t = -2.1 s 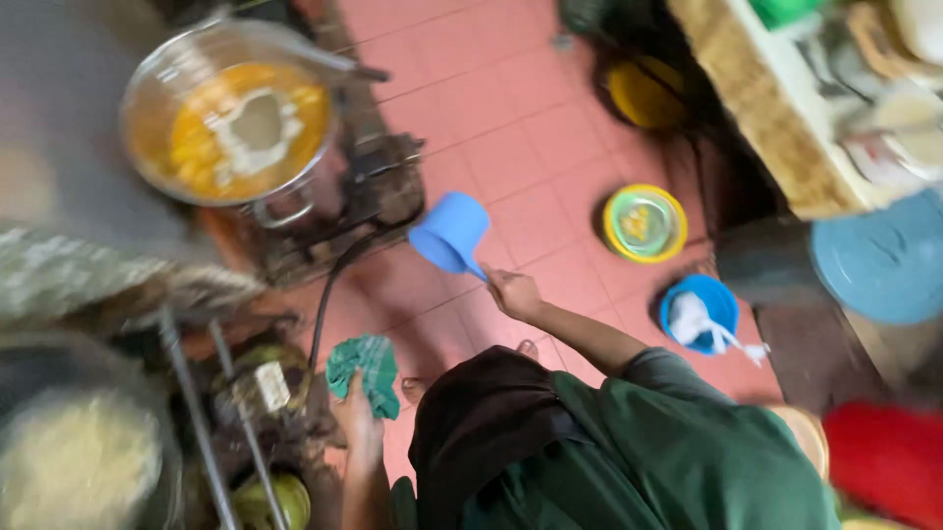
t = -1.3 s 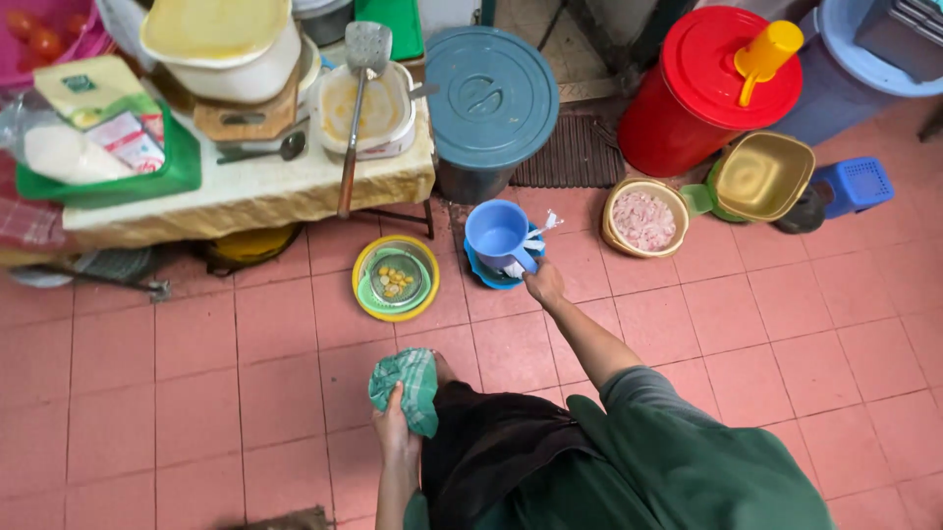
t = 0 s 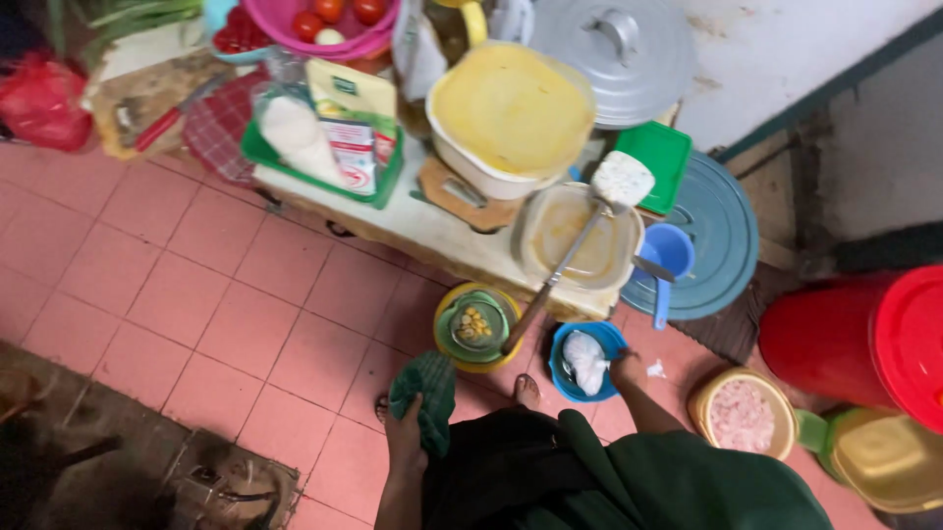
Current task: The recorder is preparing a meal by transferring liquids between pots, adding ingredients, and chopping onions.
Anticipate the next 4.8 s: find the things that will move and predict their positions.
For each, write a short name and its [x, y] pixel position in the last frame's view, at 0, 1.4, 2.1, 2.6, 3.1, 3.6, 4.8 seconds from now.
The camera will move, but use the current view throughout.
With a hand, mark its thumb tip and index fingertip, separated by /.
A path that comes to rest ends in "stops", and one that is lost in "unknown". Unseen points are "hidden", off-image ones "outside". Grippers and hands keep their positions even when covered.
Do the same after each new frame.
green cloth: [426, 395] [194, 454] outside outside outside outside outside
red checkered cloth: [224, 125] [123, 216] outside outside outside outside outside
left hand: [416, 391]/[414, 382] [183, 461]/[182, 459] outside outside outside outside outside
right hand: [614, 355]/[619, 346] [115, 196]/[118, 187] outside outside outside outside outside

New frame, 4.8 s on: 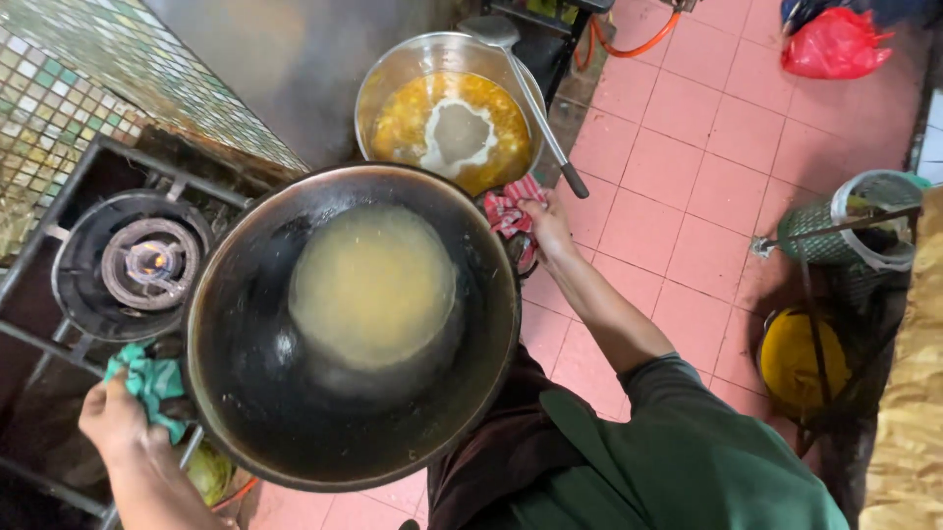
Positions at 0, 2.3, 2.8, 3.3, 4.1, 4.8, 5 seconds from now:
green cloth: [150, 386] hidden outside [19, 478] outside [283, 501] [269, 502]
red checkered cloth: [513, 209] [487, 191] [277, 191] [109, 130] [38, 86] [346, 367] [352, 364]
black wok: [354, 327] [291, 282] [224, 360] [109, 301] [106, 269] stops
right hand: [521, 200]/[524, 190] [495, 176]/[491, 171] [271, 183]/[270, 171] [101, 123]/[93, 100] [87, 115]/[61, 106] [339, 342]/[346, 341] [334, 346]/[341, 341]

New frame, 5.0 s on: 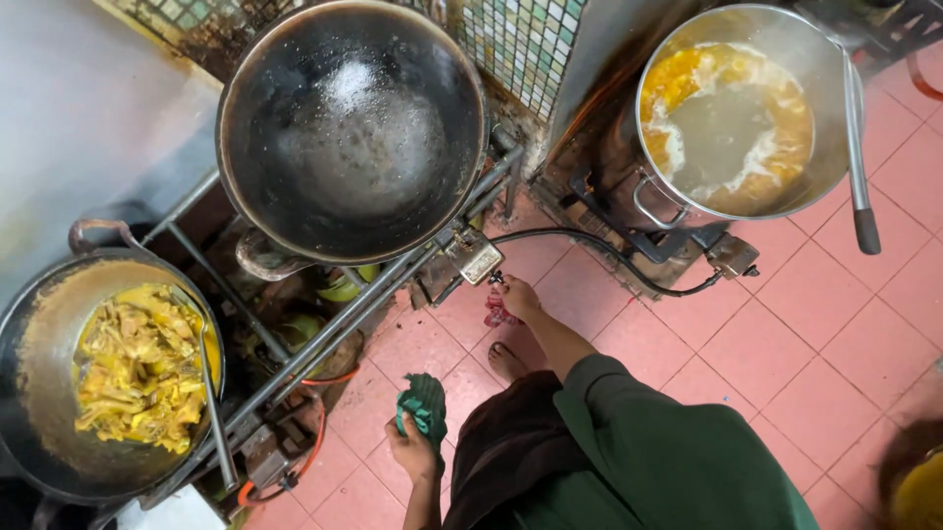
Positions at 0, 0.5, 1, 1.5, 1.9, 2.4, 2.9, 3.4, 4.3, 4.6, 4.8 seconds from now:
green cloth: [423, 406] [453, 409] [507, 382] [749, 478] outside outside outside outside outside hidden hidden
red checkered cloth: [500, 308] [490, 313] [569, 359] [862, 519] outside outside outside outside outside hidden hidden
left hand: [405, 413]/[408, 413] [431, 412]/[435, 412] [512, 367]/[509, 369] [795, 464]/[789, 467] [912, 478]/[898, 472] outside outside outside outside outside outside
right hand: [492, 284]/[497, 282] [491, 279]/[489, 278] [582, 332]/[577, 330] outside/[873, 514] outside outside outside outside outside outside outside

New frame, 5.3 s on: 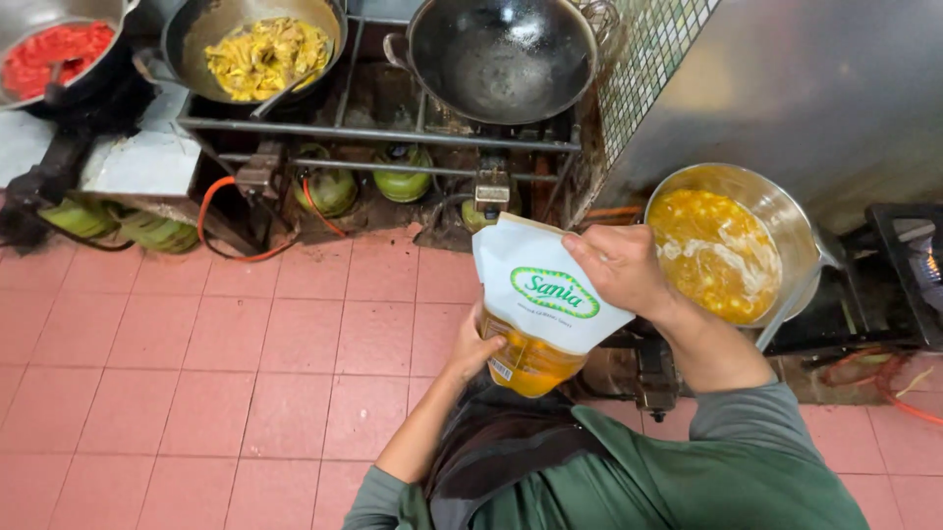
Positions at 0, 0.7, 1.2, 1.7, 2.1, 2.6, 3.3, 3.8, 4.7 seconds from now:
Sania cooking oil pouch: [542, 306] [557, 126] [552, 114] [553, 122] [538, 125] [527, 92] [552, 129] [523, 135] [553, 196]
left hand: [507, 340]/[497, 292] [525, 143]/[535, 148] [518, 114]/[535, 130] [518, 117]/[535, 134] [507, 123]/[524, 133] [497, 90]/[513, 103] [521, 124]/[534, 138] [493, 131]/[504, 145] [527, 199]/[545, 188]
right hand: [567, 239]/[582, 253] [570, 22]/[580, 38] [564, 20]/[573, 36] [563, 32]/[572, 47] [543, 40]/[551, 54] [534, 4]/[543, 16] [571, 42]/[580, 56] [544, 43]/[555, 55] [592, 134]/[592, 157]

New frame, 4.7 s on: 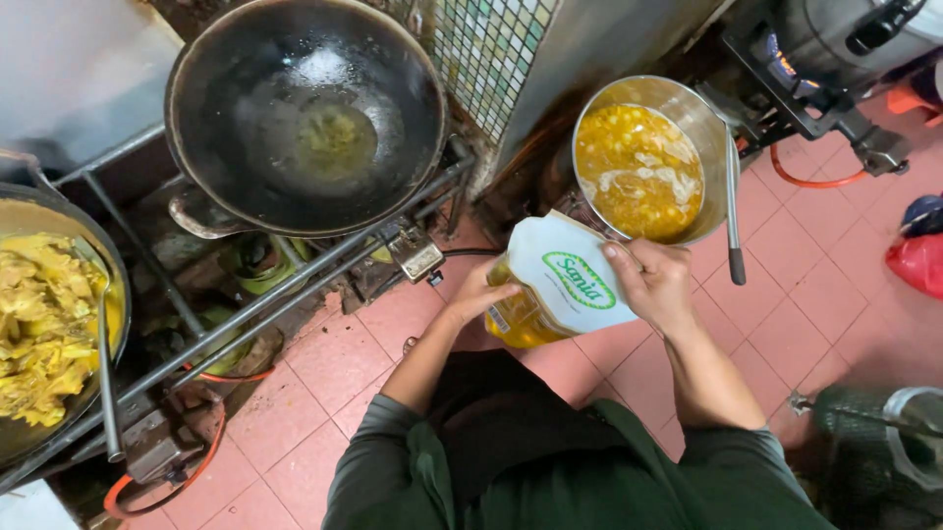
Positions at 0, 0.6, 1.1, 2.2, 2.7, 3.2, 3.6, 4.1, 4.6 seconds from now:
Sania cooking oil pouch: [557, 283] [618, 359] [596, 360] outside outside outside outside outside outside
left hand: [517, 287]/[518, 257] [589, 349]/[590, 319] [603, 318]/[609, 326] outside/[862, 529] outside outside outside outside outside
right hand: [607, 246]/[620, 266] [699, 362]/[700, 370] [750, 401]/[741, 403] outside outside outside outside outside outside

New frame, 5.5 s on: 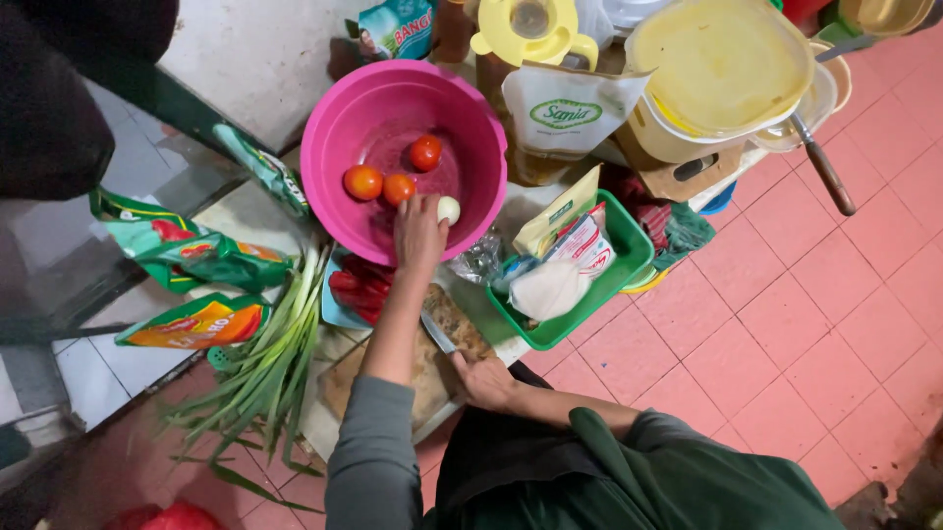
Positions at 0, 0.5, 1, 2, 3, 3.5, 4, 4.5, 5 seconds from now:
red-handled knife: [443, 340] [444, 358] [425, 372] [429, 382] [424, 379] [400, 377] [417, 382] [405, 379] [422, 374]
peeled white onion: [445, 211] [427, 222] [388, 379] stops
left hand: [447, 223]/[436, 196] [439, 241]/[425, 209] [402, 387]/[377, 373] [400, 381]/[377, 377] [399, 383]/[376, 382] [396, 383]/[375, 380] [394, 384]/[373, 381] [395, 384]/[371, 380] [388, 382]/[369, 374]
right hand: [462, 384]/[460, 359] [472, 382]/[458, 354] [455, 399]/[435, 371] [457, 405]/[426, 379] [468, 415]/[438, 384] [438, 415]/[406, 378] [462, 421]/[432, 389] [433, 424]/[408, 383] [454, 408]/[432, 375]

